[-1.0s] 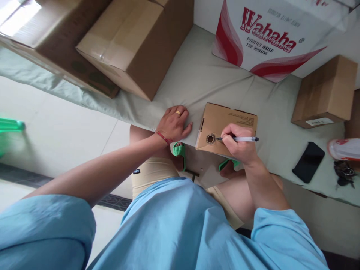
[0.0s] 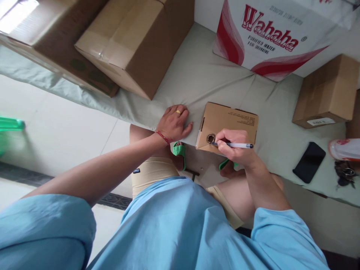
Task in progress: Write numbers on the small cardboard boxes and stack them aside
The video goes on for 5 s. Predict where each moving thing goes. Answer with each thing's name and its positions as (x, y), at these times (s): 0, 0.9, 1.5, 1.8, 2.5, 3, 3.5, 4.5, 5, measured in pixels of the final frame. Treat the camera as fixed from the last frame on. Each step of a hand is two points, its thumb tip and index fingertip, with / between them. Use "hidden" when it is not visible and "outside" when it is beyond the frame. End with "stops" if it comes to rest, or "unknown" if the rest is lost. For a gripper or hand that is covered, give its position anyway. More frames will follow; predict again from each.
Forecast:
black and white pen: (233, 145) (234, 136) (272, 123) (268, 121) stops
black smartphone: (309, 162) (309, 162) (309, 162) (309, 162) (309, 160) (277, 172) (227, 162) (285, 163) (301, 166)
right hand: (219, 142)/(218, 147) (223, 132)/(220, 128) (269, 125)/(269, 115) (286, 146)/(301, 137) (290, 159)/(310, 169) (266, 176)/(277, 172) (210, 171)/(236, 157) (268, 165)/(290, 168) unknown

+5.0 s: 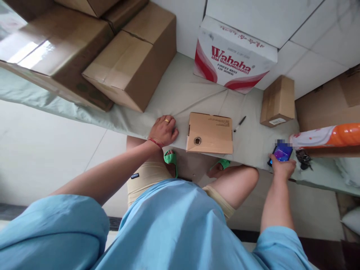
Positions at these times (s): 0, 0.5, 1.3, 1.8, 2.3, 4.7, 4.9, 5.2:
flat cardboard box with round black logo: (210, 133) (210, 133) (208, 130) (215, 136) (218, 143) (70, 29) stops
small taped cardboard box with white label: (277, 101) (277, 101) (277, 101) (277, 101) (277, 101) (277, 101) (278, 101) (279, 118)
black smartphone: (268, 155) (281, 155) stops
left hand: (176, 128)/(176, 125) (176, 129)/(176, 125) (175, 130)/(176, 129) (191, 151)/(201, 137) (222, 169)/(229, 160) unknown

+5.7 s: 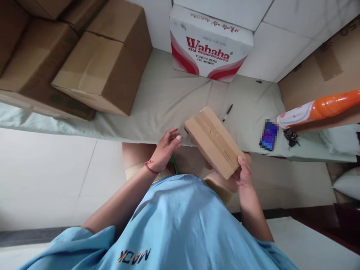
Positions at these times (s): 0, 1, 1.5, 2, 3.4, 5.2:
small taped cardboard box with white label: (215, 142) (198, 150) (194, 144) (199, 145) (203, 147) (193, 125)
black and white pen: (227, 113) (227, 113) (227, 113) (227, 113) (227, 113) (249, 85)
left hand: (180, 136)/(179, 129) (165, 134)/(166, 134) (165, 143)/(159, 137) (166, 149)/(163, 141) (177, 146)/(174, 129) (204, 138)/(206, 126)
right hand: (240, 156)/(231, 151) (209, 182)/(244, 145) (215, 163)/(231, 140) (241, 156)/(230, 154) (221, 177)/(231, 155) (236, 79)/(235, 85)

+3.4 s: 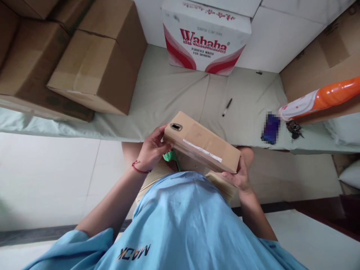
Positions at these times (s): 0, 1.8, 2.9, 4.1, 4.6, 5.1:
small taped cardboard box with white label: (202, 143) (195, 122) (193, 123) stops
black and white pen: (227, 107) (246, 76) (190, 80) (187, 79) stops
left hand: (176, 143)/(172, 126) (203, 134)/(205, 122) stops
right hand: (222, 172)/(232, 150) (234, 70)/(234, 77) (184, 82)/(185, 91) (189, 84)/(190, 93) (192, 83)/(192, 92) (191, 79)/(192, 90)

